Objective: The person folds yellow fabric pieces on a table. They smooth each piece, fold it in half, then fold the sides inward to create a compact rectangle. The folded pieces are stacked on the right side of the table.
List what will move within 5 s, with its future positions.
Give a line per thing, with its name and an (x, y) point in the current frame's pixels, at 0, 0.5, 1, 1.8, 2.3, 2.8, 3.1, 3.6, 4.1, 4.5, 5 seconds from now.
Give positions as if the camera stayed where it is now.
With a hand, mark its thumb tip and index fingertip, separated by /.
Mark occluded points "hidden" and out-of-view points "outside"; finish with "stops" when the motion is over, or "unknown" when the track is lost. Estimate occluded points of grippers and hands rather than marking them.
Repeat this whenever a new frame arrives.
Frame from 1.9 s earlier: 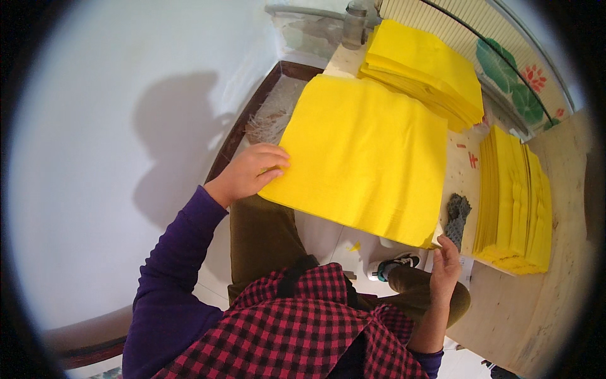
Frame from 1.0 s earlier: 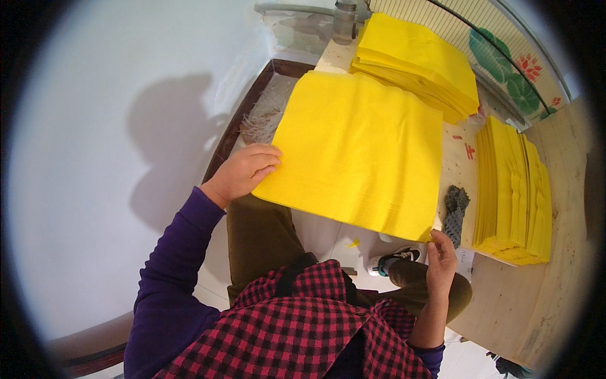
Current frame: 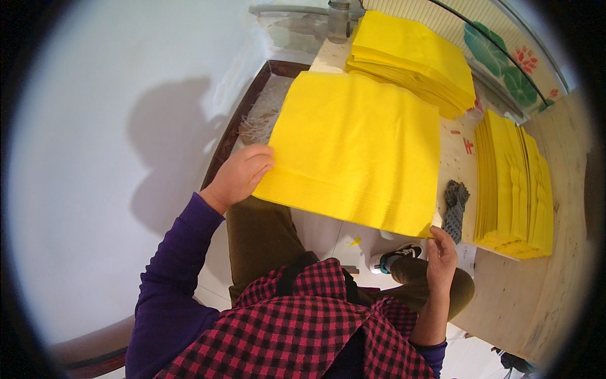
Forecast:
thin stack of yellow fabric sheets: (351, 150) (359, 151) (364, 152) (366, 152) (386, 157) (383, 155) (385, 154) (383, 153) (383, 155) (380, 156) (377, 153)
left hand: (267, 168)/(270, 161) (263, 171)/(269, 166) (264, 152)/(263, 130) (264, 148)/(264, 121) (380, 191)/(401, 172) (392, 201)/(407, 175) (394, 203)/(407, 177) (390, 200)/(406, 176) (390, 210)/(407, 179) (388, 219)/(408, 180) (391, 228)/(409, 180)
right hand: (431, 241)/(433, 231) (429, 240)/(431, 230) (434, 219)/(439, 206) (424, 225)/(430, 212) (422, 233)/(427, 219) (423, 235)/(428, 221) (421, 231)/(429, 212) (418, 232)/(429, 210) (403, 226)/(422, 203) (404, 229)/(418, 202) (408, 227)/(421, 201)

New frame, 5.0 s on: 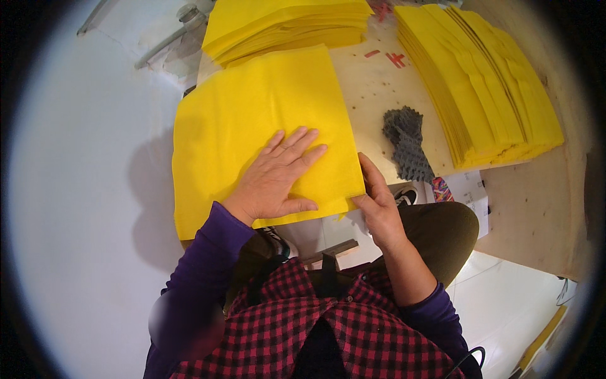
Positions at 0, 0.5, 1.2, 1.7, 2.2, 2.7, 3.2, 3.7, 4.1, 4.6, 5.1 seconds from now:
thin stack of yellow fabric sheets: (267, 138) (262, 142) (260, 141) (258, 144) (261, 144) (258, 145) stops
dark gray textured cloth: (407, 142) (407, 142) (403, 138) (400, 141) (398, 151) stops
left hand: (320, 210)/(320, 144) (319, 214)/(323, 145) (305, 186)/(314, 146) (308, 185)/(316, 134) (309, 187)/(317, 141) (314, 203)/(319, 141) (304, 192)/(314, 136) (304, 191)/(315, 137) (307, 191)/(317, 148) stops
right hand: (350, 196)/(358, 156) (351, 172)/(345, 160) (403, 149)/(409, 137) (401, 150)/(402, 138) (356, 190)/(358, 179) (342, 155)/(347, 148) (356, 152)/(360, 143) (360, 190)/(360, 185) (355, 178)/(358, 170) (350, 167)/(354, 161) (333, 149)/(338, 142)

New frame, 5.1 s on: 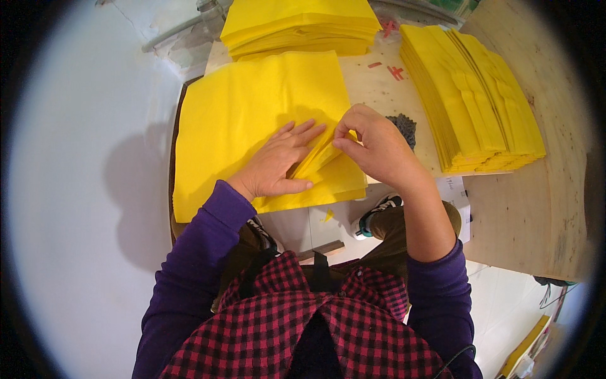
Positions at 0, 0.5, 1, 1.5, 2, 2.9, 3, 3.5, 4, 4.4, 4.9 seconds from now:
dark gray textured cloth: (406, 133) (406, 133) (406, 133) (406, 133) (406, 133) (406, 133) (406, 133) (406, 133) (398, 142) (401, 138) (401, 138)
right hand: (341, 142)/(345, 136) (366, 191)/(372, 172) (360, 189)/(364, 179) (365, 180)/(363, 175) (357, 165)/(361, 159) (359, 168)/(357, 154) (359, 183)/(357, 169) (363, 171)/(365, 166) (399, 146)/(401, 140) (371, 176)/(370, 165) (355, 174)/(358, 170)

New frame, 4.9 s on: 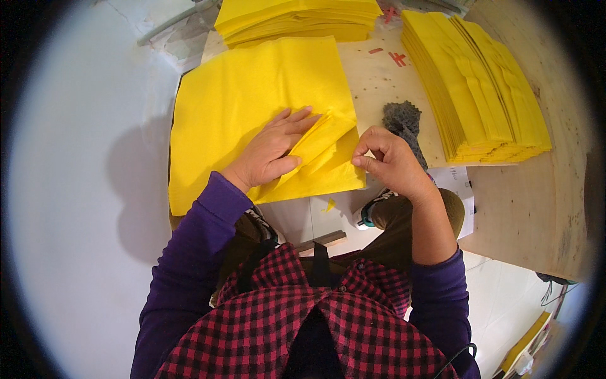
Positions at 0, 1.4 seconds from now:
right hand: (355, 162)/(359, 158) (359, 150)/(354, 104)

